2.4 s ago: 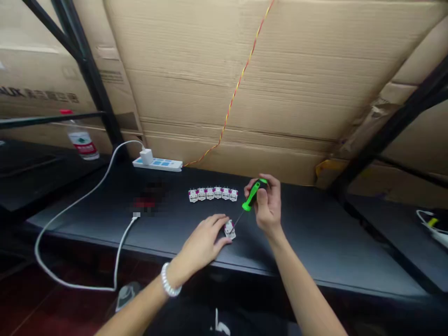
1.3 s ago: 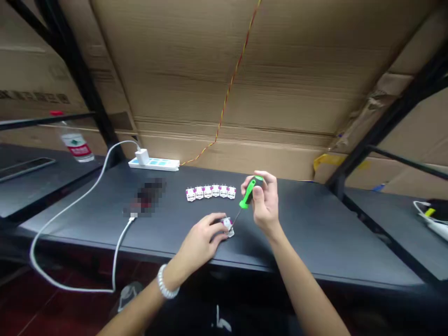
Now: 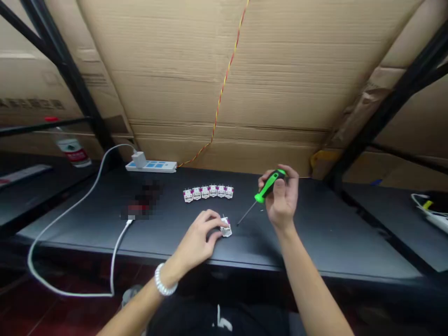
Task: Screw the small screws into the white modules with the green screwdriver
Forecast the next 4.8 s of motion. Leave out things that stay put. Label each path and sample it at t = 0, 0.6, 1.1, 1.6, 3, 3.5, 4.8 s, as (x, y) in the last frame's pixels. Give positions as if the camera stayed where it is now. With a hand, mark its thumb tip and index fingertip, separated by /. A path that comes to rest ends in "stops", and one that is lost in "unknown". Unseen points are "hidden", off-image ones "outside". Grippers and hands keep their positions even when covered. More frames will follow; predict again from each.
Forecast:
left hand: (220, 230)/(230, 229) (222, 230)/(229, 235) (217, 231)/(229, 235) (219, 228)/(226, 235) (225, 229)/(228, 235) stops
right hand: (277, 179)/(277, 170) (278, 180)/(279, 170) (277, 181)/(278, 170) (277, 181)/(278, 170) (276, 182)/(277, 171) (276, 183)/(277, 171) (269, 185)/(269, 173)

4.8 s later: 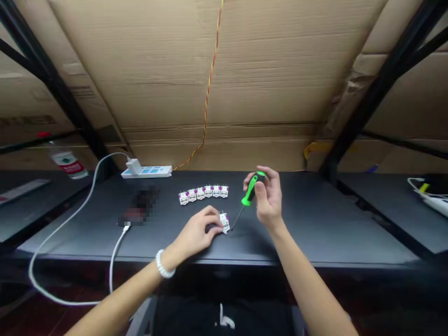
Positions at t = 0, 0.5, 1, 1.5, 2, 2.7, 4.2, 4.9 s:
green and black screwdriver: (248, 198) (247, 198) (247, 198) (240, 198) (240, 198) (236, 200) (226, 202) (228, 200)
left hand: (222, 227)/(223, 231) (223, 226)/(225, 231) (221, 226)/(226, 231) (223, 230)/(228, 223) (224, 230)/(226, 229) (226, 228)/(226, 230) (224, 228)/(229, 229) (224, 228)/(225, 227)
right hand: (257, 182)/(257, 170) (257, 183)/(257, 171) (255, 183)/(255, 171) (250, 185)/(251, 173) (248, 185)/(250, 173) (242, 190)/(244, 176) (231, 193)/(223, 179) (239, 185)/(231, 175)

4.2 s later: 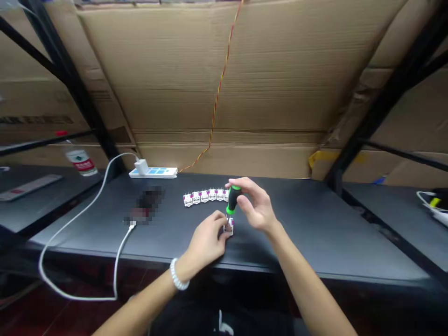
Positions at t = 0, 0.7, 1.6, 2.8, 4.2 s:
right hand: (237, 197)/(229, 183) (245, 190)/(237, 179) (242, 195)/(241, 183) (241, 197)/(239, 180) (237, 198)/(239, 182)

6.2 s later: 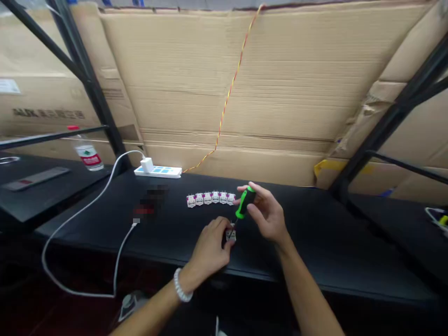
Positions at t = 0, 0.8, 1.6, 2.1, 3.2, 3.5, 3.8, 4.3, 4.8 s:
right hand: (249, 207)/(249, 186) (250, 207)/(246, 191) (245, 207)/(243, 192) (249, 205)/(248, 189) (254, 200)/(249, 185) (251, 202)/(252, 187) (251, 202)/(249, 189) (246, 208)/(247, 192) (240, 202)/(249, 197)

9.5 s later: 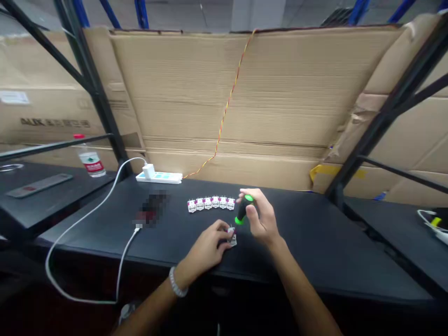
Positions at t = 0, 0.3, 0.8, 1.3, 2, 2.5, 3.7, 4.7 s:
green and black screwdriver: (241, 216) (237, 217) (241, 215) (295, 205) (297, 207) (301, 210) stops
left hand: (231, 243)/(237, 244) (231, 243)/(236, 245) (231, 244)/(237, 244) (230, 241)/(237, 242) (229, 239)/(236, 239) (260, 221)/(261, 220) (232, 222)/(237, 228) (231, 236)/(235, 244)
right hand: (245, 206)/(240, 194) (239, 209)/(234, 196) (240, 202)/(246, 191) (310, 188)/(308, 182) (311, 191)/(309, 185) (317, 192)/(314, 187) (313, 193)/(311, 188) (310, 194)/(308, 189)

